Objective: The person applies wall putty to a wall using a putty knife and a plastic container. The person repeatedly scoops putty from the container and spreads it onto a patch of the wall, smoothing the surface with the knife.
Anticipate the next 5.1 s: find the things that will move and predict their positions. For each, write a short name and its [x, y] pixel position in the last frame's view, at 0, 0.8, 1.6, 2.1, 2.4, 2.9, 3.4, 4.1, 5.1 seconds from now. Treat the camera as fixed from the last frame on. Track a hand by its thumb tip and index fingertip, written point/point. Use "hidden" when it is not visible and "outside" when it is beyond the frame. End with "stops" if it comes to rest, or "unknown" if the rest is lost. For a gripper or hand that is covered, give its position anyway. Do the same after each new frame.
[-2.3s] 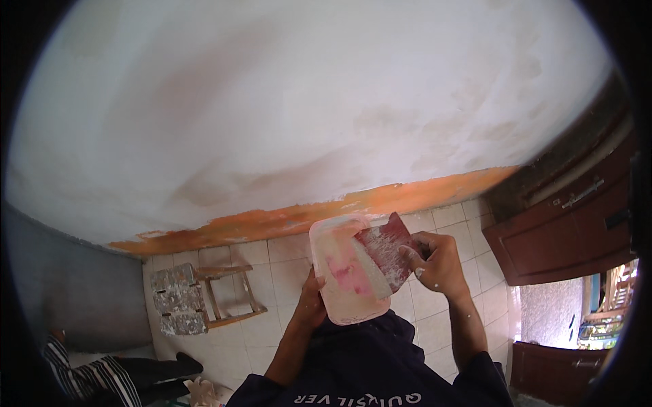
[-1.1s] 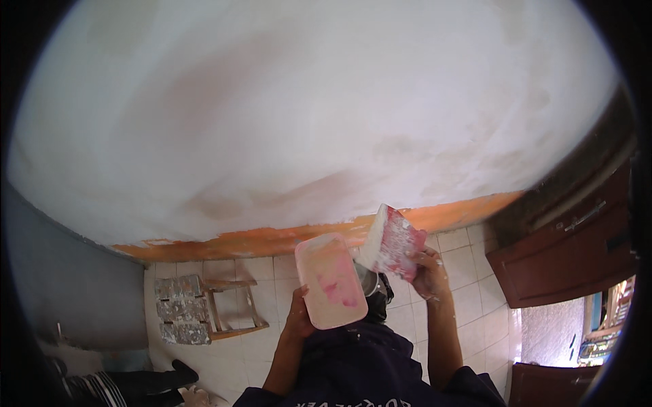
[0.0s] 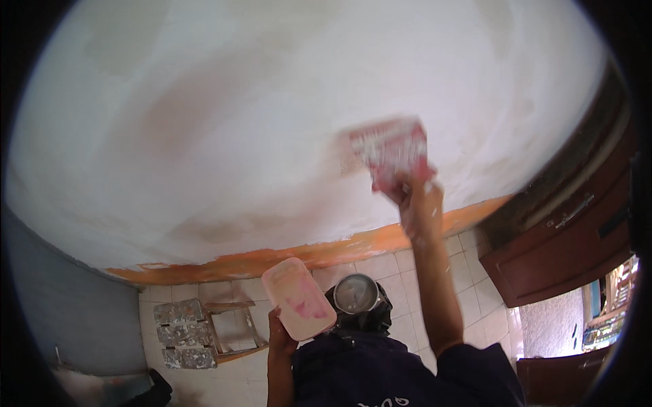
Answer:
pink plastic putty container: [298, 298] [288, 298] [287, 292] [283, 294] [289, 294] [282, 295] stops
red putty knife: [391, 153] [382, 191] [388, 193] [387, 129] [373, 214] [400, 122] [380, 150] [362, 138] [390, 100]
left hand: [277, 305]/[294, 293] [267, 305]/[284, 294] [266, 298]/[282, 288] [263, 301]/[279, 290] [266, 300]/[282, 292] [260, 301]/[276, 291] stops
right hand: [400, 174]/[393, 170] [388, 201]/[381, 201] [394, 200]/[387, 202] [403, 145]/[391, 146] [377, 216]/[374, 219] [412, 151]/[401, 148] [389, 153]/[381, 156] [385, 124]/[380, 130] [405, 111]/[392, 117]

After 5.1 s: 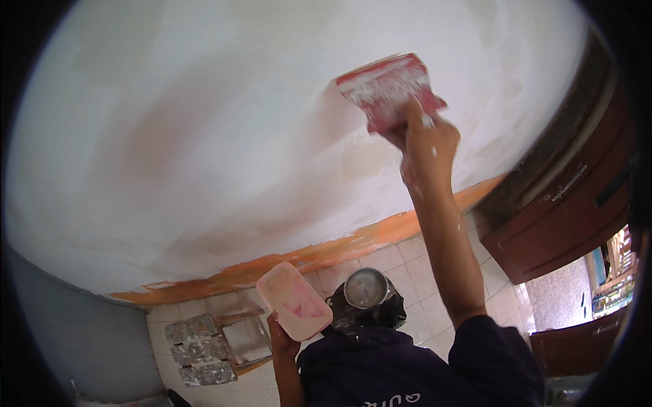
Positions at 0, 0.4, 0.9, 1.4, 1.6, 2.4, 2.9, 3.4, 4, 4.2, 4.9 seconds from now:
pink plastic putty container: [293, 301] [293, 302] [299, 301] [296, 303] [294, 305] [300, 308] [332, 303] [322, 318] [323, 311] [337, 307] [376, 284]
red putty knife: [390, 94] [390, 202] [428, 137] [384, 206] [392, 155] [410, 172] [407, 233] [413, 160] [410, 163] [417, 234] [407, 270]
left hand: [275, 311]/[287, 298] [272, 311]/[286, 299] [280, 309]/[293, 298] [275, 312]/[288, 300] [273, 315]/[287, 303] [280, 318]/[293, 305] [311, 312]/[325, 301] [304, 329]/[314, 315] [306, 323]/[317, 310] [317, 317]/[329, 305] [373, 301]/[361, 282]
right hand: [405, 103]/[393, 110] [396, 197]/[391, 204] [446, 146]/[437, 152] [392, 205]/[390, 208] [403, 153]/[396, 160] [420, 183]/[414, 186] [420, 243]/[413, 242] [422, 168]/[415, 172] [420, 178]/[413, 180] [433, 240]/[425, 238] [419, 282]/[419, 270]

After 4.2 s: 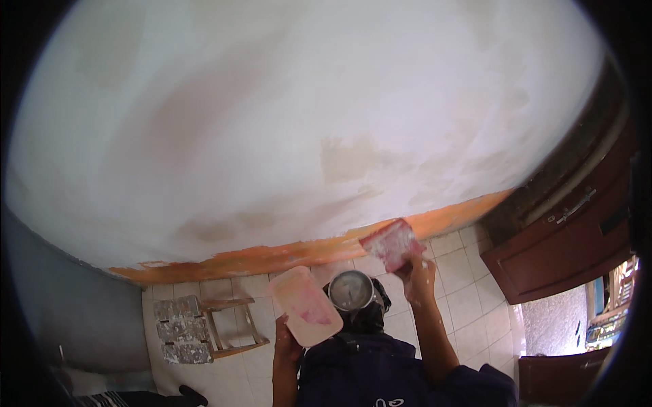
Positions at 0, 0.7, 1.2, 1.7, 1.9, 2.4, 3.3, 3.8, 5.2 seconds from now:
pink plastic putty container: [306, 306] [343, 289] [360, 294] [362, 300] [363, 299] [358, 287] [323, 297] [287, 307] [283, 301]
red putty knife: [393, 244] [369, 280] [407, 258] [403, 272] [403, 295] [400, 308] [398, 251] [377, 164] [383, 216]
left hand: [285, 313]/[300, 304] [336, 306]/[331, 285] [356, 308]/[343, 290] [358, 310]/[346, 290] [357, 309]/[344, 289] [356, 302]/[341, 284] [310, 308]/[307, 300] [273, 318]/[278, 307] [269, 311]/[271, 303]
right hand: [409, 252]/[402, 249] [381, 295]/[382, 283] [420, 256]/[413, 243] [402, 271]/[400, 257] [408, 290]/[399, 281] [407, 288]/[403, 285] [409, 261]/[406, 256] [390, 165]/[386, 169] [391, 211]/[385, 217]

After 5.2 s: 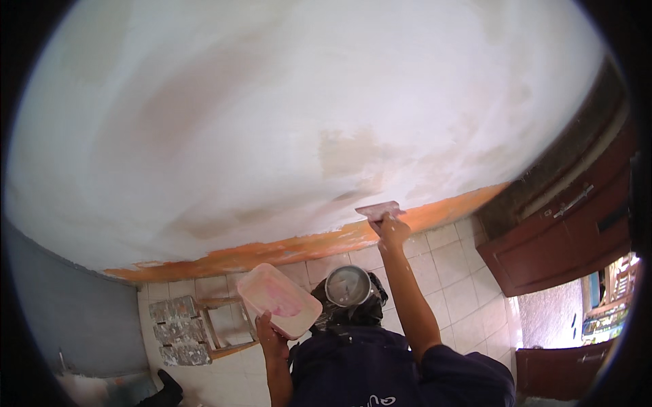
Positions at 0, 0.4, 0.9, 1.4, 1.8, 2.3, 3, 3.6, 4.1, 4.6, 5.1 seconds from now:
pink plastic putty container: [279, 301] [300, 292] [330, 285] [337, 287] [339, 290] [342, 289] [343, 285] [342, 286] [340, 286] [345, 285] [344, 290]
red putty knife: [380, 212] [392, 210] [367, 277] [352, 296] [358, 287] [350, 298] [347, 301] [338, 304] [344, 303] [347, 301] [365, 283]
left hand: [265, 313]/[268, 303] [285, 306]/[284, 293] [321, 305]/[312, 278] [331, 311]/[318, 284] [325, 307]/[325, 282] [328, 307]/[333, 282] [325, 304]/[331, 279] [324, 309]/[329, 281] [322, 307]/[327, 282] [325, 305]/[331, 280] [333, 310]/[330, 280]
right hand: [388, 206]/[382, 213] [405, 222]/[398, 222] [385, 287]/[387, 272] [363, 313]/[365, 301] [371, 303]/[374, 290] [363, 315]/[364, 301] [356, 320]/[359, 301] [351, 320]/[352, 302] [359, 318]/[360, 301] [358, 317]/[361, 300] [379, 299]/[380, 282]

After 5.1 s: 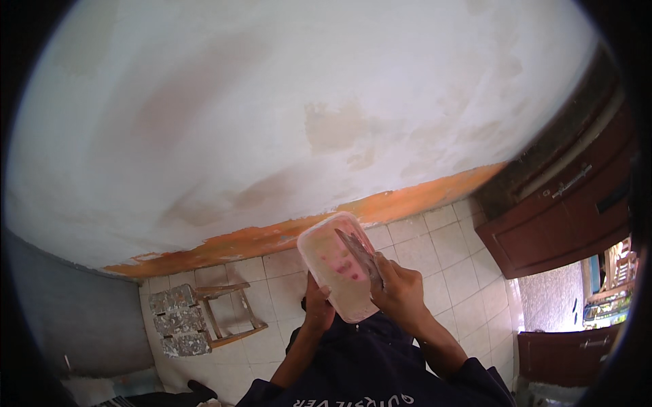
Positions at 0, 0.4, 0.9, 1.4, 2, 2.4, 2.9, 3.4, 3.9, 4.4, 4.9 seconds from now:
pink plastic putty container: [339, 267] [348, 264] [350, 260] [342, 269] [345, 266] [333, 269] [352, 279] [352, 278] [344, 273] [325, 267] [289, 276]
red putty knife: [360, 256] [341, 285] [325, 269] [363, 269] [349, 281] [366, 262] [380, 256] [391, 265] [397, 265] [407, 255] [379, 207]
left hand: [328, 287]/[326, 258] [335, 285]/[328, 261] [336, 287]/[326, 260] [332, 292]/[322, 259] [329, 284]/[331, 259] [320, 283]/[334, 265] [327, 281]/[344, 267] [327, 275]/[349, 269] [316, 269]/[343, 264] [293, 269]/[319, 259] [260, 284]/[280, 271]
right hand: [375, 274]/[375, 255] [361, 300]/[357, 283] [338, 300]/[335, 277] [378, 287]/[378, 274] [363, 291]/[365, 279] [382, 275]/[387, 267] [397, 254]/[397, 248] [408, 252]/[407, 255] [412, 247]/[411, 248] [423, 236]/[421, 241] [381, 222]/[379, 218]

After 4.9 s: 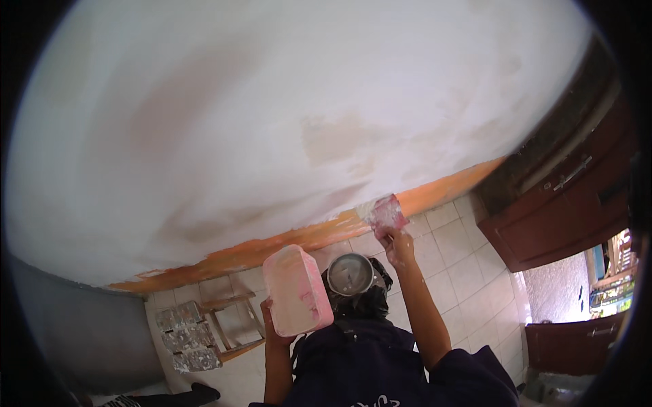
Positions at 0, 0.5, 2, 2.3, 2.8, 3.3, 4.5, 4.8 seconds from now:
pink plastic putty container: [296, 291] [293, 293] [301, 312] [302, 311] [298, 315] [295, 313] [298, 310] [301, 308]
red putty knife: [383, 214] [396, 181] [399, 162] [421, 162] [409, 150] [398, 146] [412, 186] [395, 224]
left hand: [267, 300]/[287, 286] [264, 304]/[283, 291] [285, 328]/[290, 309] [276, 327]/[292, 308] [271, 332]/[286, 313] [270, 326]/[285, 307] [272, 324]/[286, 306] [275, 322]/[287, 305]
right hand: [387, 230]/[384, 225] [400, 183]/[398, 183] [407, 160]/[403, 164] [423, 174]/[421, 174] [414, 157]/[410, 158] [405, 147]/[402, 149] [421, 207]/[416, 204] [398, 228]/[396, 226]

